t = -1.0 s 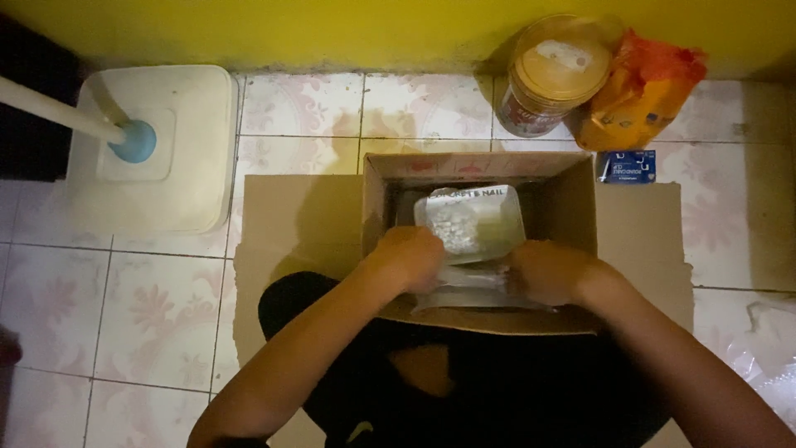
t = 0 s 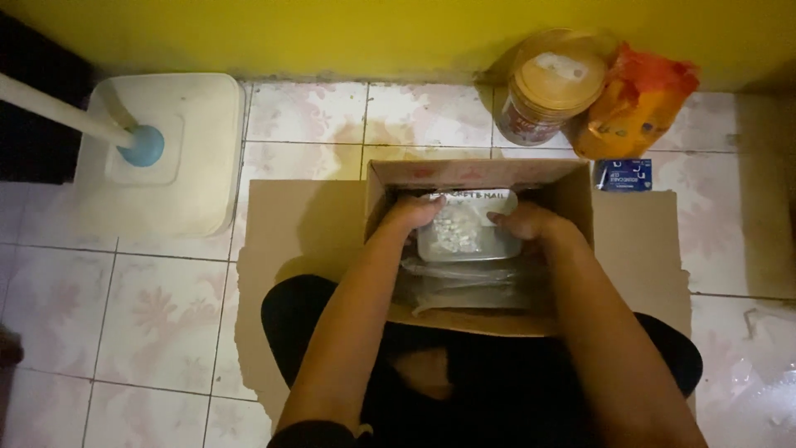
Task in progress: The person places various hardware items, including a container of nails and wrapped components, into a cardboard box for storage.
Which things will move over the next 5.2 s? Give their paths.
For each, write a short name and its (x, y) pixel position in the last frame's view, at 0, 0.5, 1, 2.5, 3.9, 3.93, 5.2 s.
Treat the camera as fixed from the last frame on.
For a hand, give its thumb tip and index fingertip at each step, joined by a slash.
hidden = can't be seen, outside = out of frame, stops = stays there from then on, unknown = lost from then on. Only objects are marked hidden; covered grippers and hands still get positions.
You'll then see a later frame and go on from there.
left hand: (445, 199)/(428, 211) (460, 199)/(438, 210) (454, 199)/(439, 202) (445, 203)/(448, 207) (460, 215)/(442, 217) (456, 219)/(442, 219) (439, 208)/(444, 210)
right hand: (485, 215)/(508, 221) (474, 198)/(496, 220) (476, 187)/(497, 211) (532, 194)/(515, 193) (494, 199)/(514, 223) (494, 200)/(513, 223) (506, 200)/(511, 214)

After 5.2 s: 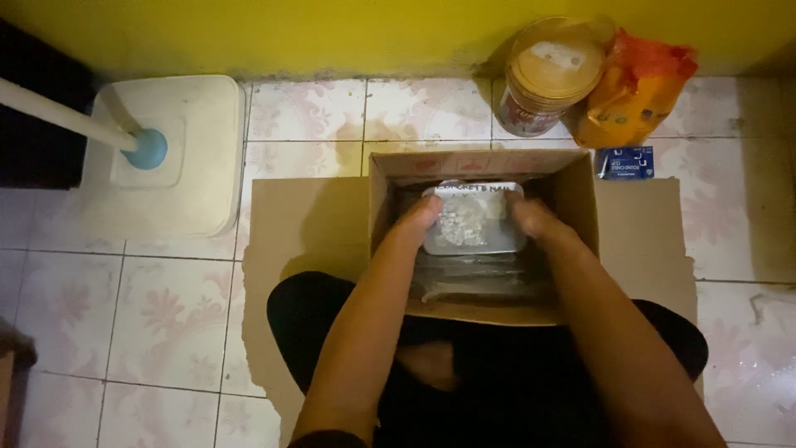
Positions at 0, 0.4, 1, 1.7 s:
clear plastic container of concrete nails: (474, 219) (477, 220) (475, 223) (476, 255)
left hand: (444, 207)/(449, 210) (451, 207)/(448, 214) (451, 212)/(442, 218) (405, 266)/(407, 231)
right hand: (511, 199)/(517, 212) (505, 201)/(514, 214) (497, 207)/(514, 213) (594, 274)/(607, 209)

